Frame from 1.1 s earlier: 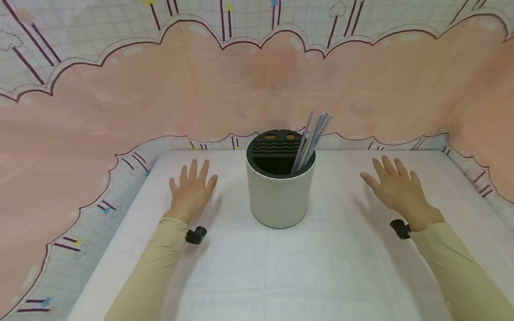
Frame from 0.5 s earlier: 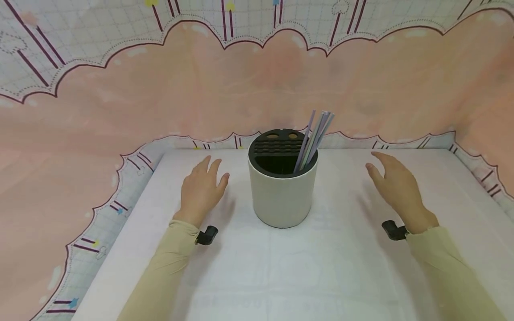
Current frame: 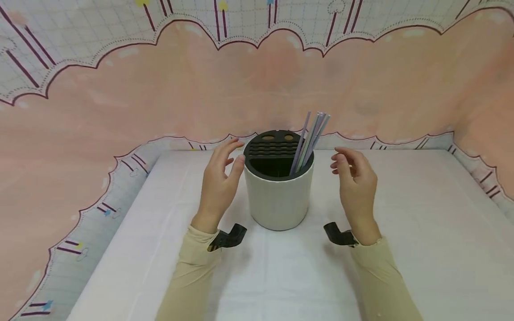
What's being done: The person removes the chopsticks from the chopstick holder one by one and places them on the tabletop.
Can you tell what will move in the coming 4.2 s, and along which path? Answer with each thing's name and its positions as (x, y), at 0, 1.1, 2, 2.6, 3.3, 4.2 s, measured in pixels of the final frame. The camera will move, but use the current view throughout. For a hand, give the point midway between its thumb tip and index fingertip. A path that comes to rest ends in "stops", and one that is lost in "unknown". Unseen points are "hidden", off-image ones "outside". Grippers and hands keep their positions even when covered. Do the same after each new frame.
purple chopstick: (300, 144) (306, 149) (315, 134) (360, 141) (384, 144) (332, 190)
left hand: (237, 150) (257, 162) (259, 159) (258, 161) stops
right hand: (332, 152) (291, 159) (300, 150) (352, 138) (385, 136) (329, 176)

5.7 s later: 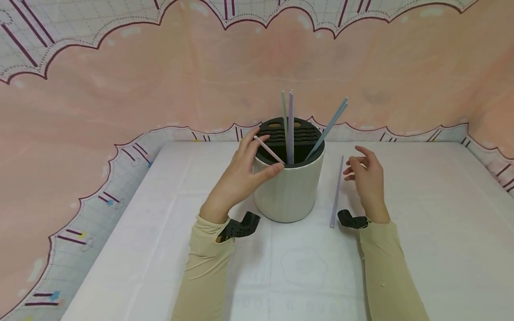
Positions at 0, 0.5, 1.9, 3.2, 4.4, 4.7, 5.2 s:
blue chopstick: (328, 130) (328, 130) (318, 135) (389, 121) (352, 158) (345, 175) (345, 188)
right hand: (347, 153) (335, 135) (306, 149) (367, 122) (350, 143) (339, 157) (341, 171)

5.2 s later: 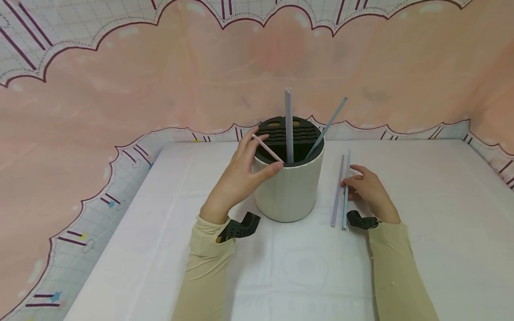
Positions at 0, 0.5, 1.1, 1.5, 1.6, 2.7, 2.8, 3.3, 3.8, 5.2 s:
blue chopstick: (326, 128) (326, 128) (326, 128) (326, 128) (326, 128) (324, 133) (323, 134) (318, 136) (319, 133) (381, 122)
right hand: (342, 173) (342, 175) (345, 169) (345, 148) (342, 146) (309, 136) (307, 139) (301, 149) (302, 149) (362, 125)

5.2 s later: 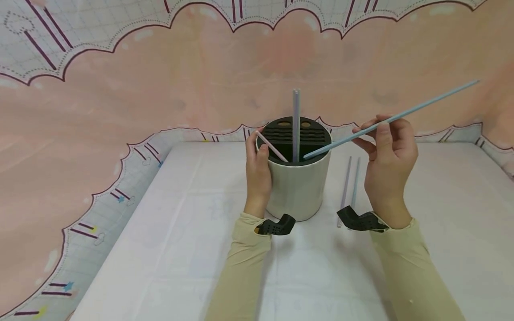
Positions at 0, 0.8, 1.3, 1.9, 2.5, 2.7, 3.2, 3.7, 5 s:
blue chopstick: (391, 119) (364, 146) (345, 180) (339, 190) (343, 195) stops
right hand: (372, 123) (359, 139) (340, 165) (335, 172) (333, 185) (335, 185) (337, 178) (335, 149) (289, 160)

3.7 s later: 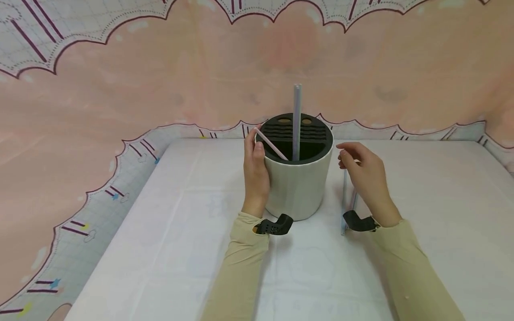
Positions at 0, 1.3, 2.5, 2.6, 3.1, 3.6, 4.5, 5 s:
pink chopstick: (271, 144) (275, 144) (396, 119) (408, 117) (376, 130) (356, 163) (348, 187) (348, 193)
right hand: (335, 147) (288, 158) (361, 125) (377, 120) (365, 124) (347, 152) (344, 174) (343, 174)

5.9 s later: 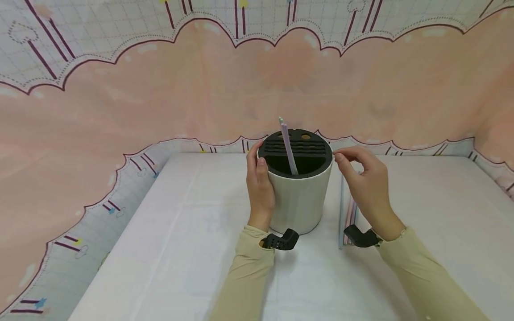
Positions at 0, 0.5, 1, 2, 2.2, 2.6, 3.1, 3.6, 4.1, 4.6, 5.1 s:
green chopstick: hidden hidden (273, 155) (345, 123) (373, 113) (423, 120) (377, 177) (349, 206) (348, 208) stops
right hand: (329, 156) (299, 159) (286, 170) (331, 133) (362, 117) (417, 119) (375, 162) (349, 181) (341, 191) (339, 193) (346, 181)

